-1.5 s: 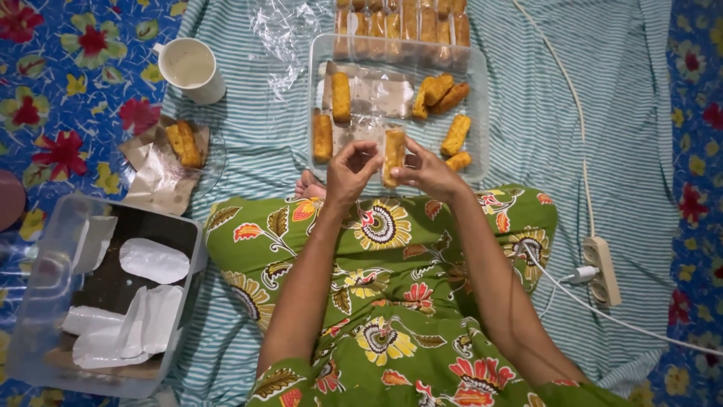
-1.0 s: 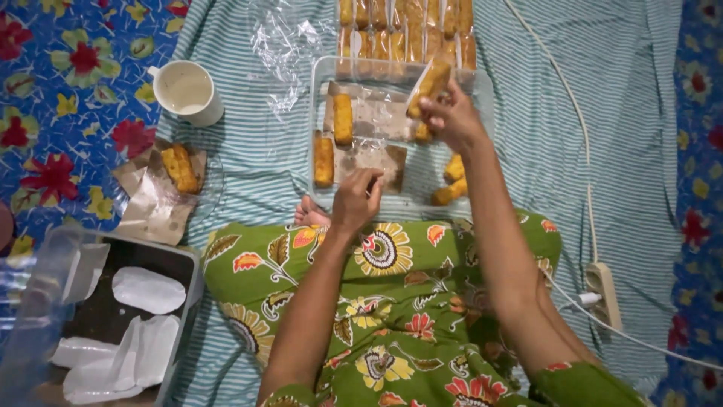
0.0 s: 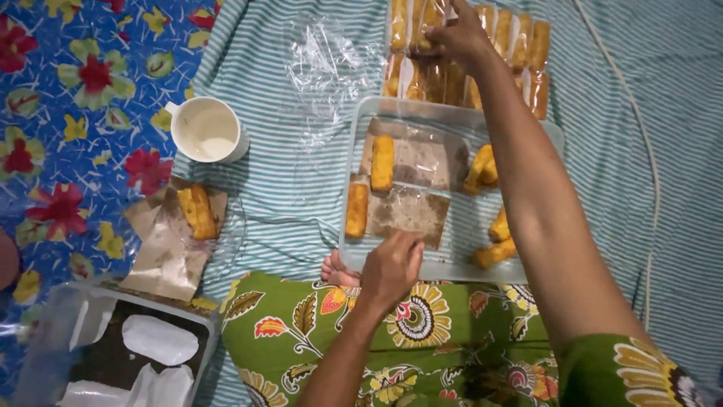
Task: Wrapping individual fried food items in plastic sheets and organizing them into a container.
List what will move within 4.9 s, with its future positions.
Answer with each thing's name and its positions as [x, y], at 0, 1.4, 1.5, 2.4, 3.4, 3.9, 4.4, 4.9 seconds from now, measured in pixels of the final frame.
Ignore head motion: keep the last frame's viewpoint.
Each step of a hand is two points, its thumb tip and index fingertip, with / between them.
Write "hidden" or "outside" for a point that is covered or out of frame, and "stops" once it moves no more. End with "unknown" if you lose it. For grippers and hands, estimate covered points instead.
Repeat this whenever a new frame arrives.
left hand: [420, 247]/[423, 237] [422, 246]/[419, 242] [425, 248]/[419, 243] [427, 257]/[416, 253] [423, 282]/[404, 237] [347, 281]/[414, 256] [321, 357]/[333, 297] [362, 275]/[429, 257]
right hand: [428, 32]/outside [455, 198]/[462, 179] [460, 238]/[463, 222] [450, 271]/[448, 258] [442, 317]/[458, 281] [369, 256]/[374, 211] [357, 287]/[369, 253] [412, 254]/[433, 216]

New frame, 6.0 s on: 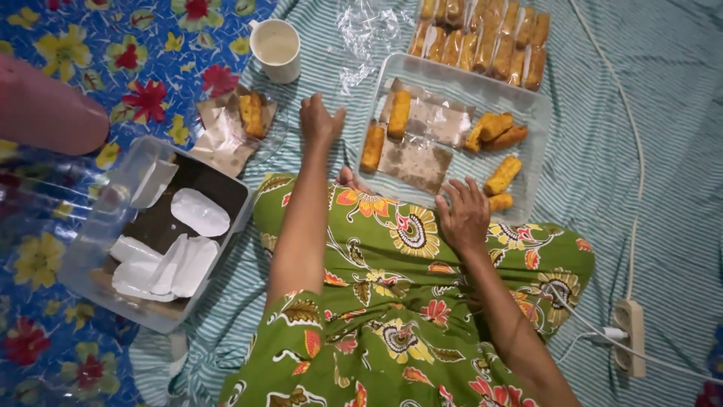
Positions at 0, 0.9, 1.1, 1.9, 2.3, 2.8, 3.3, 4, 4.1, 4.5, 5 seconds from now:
clear plastic wrapper: hidden [356, 84] [416, 159] [421, 150] [420, 155] [461, 195] [456, 197] [455, 198] [455, 198] [463, 197] [426, 225]
left hand: [343, 111]/[321, 97] [357, 115]/[354, 106] [396, 159]/[393, 139] [422, 157]/[412, 148] [403, 146]/[402, 145] [275, 107]/[278, 109] [217, 121]/[214, 117] [229, 120]/[218, 121] [219, 112]/[216, 109] [295, 109]/[298, 98] [425, 171]/[432, 161]
right hand: [436, 199]/[443, 189] [437, 195]/[440, 192] [444, 185]/[448, 173] [430, 165]/[430, 151] [433, 172]/[429, 158] [464, 211]/[460, 201] [457, 215]/[453, 203] [455, 217]/[451, 203] [455, 216]/[451, 203] [456, 214]/[450, 201] [451, 214]/[445, 196]

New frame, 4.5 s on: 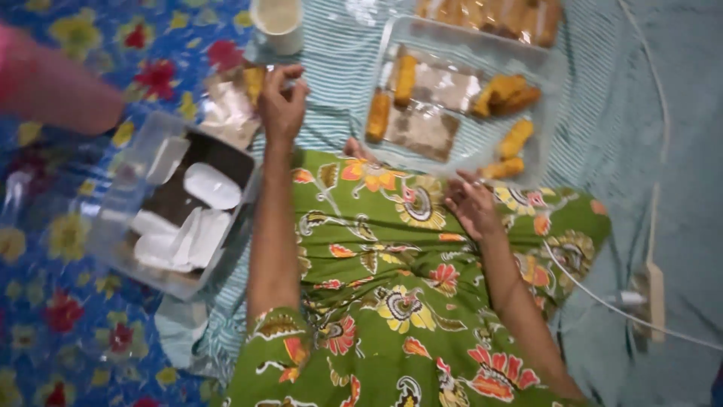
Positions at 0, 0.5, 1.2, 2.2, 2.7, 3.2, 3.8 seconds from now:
clear plastic wrapper: [472, 167] [433, 194] [424, 204] [423, 208] [421, 214] stops
left hand: [299, 83]/[301, 71] [430, 139]/[438, 129] [440, 165]/[442, 146] [442, 184]/[443, 175] [443, 183]/[442, 178] [444, 184]/[442, 180] [443, 182]/[433, 181]
right hand: [465, 185]/[459, 173] [458, 183]/[452, 165] [452, 166]/[455, 151] [454, 177]/[458, 172] [456, 173]/[463, 169] [454, 172]/[461, 165] [452, 179]/[454, 166]

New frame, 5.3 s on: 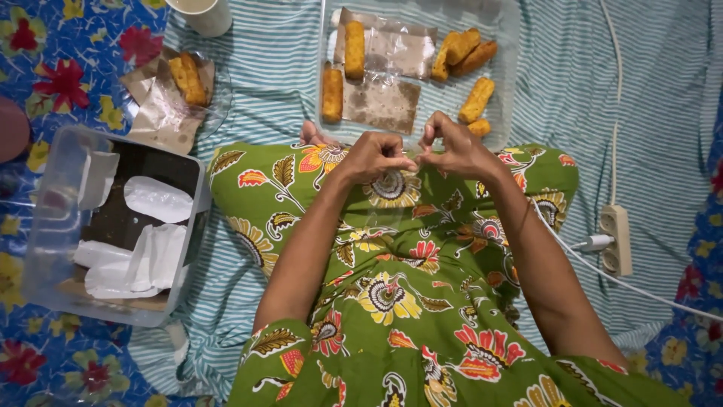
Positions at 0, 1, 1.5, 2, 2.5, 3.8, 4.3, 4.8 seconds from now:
right hand: [419, 162]/[430, 140] [437, 150]/[450, 125] [424, 169]/[432, 139] [417, 161]/[427, 142] [419, 163]/[427, 141] [421, 162]/[430, 142] [413, 166]/[426, 144] [417, 161]/[428, 142]

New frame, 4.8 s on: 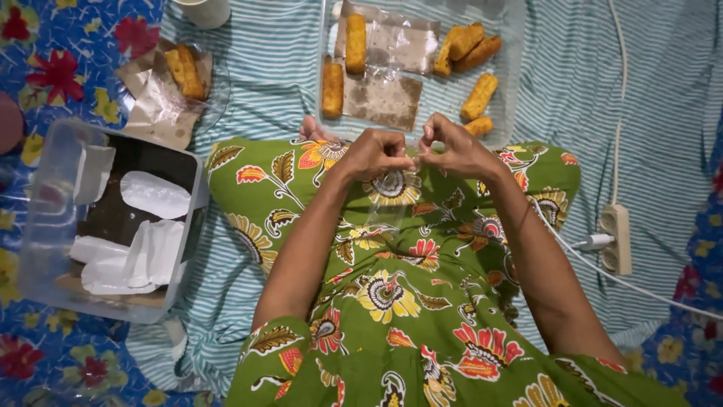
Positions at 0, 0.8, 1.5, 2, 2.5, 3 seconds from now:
right hand: [418, 160]/[429, 141] [434, 155]/[442, 131] [418, 160]/[431, 141] [417, 158]/[430, 140] [420, 157]/[433, 140] [432, 156]/[441, 136]

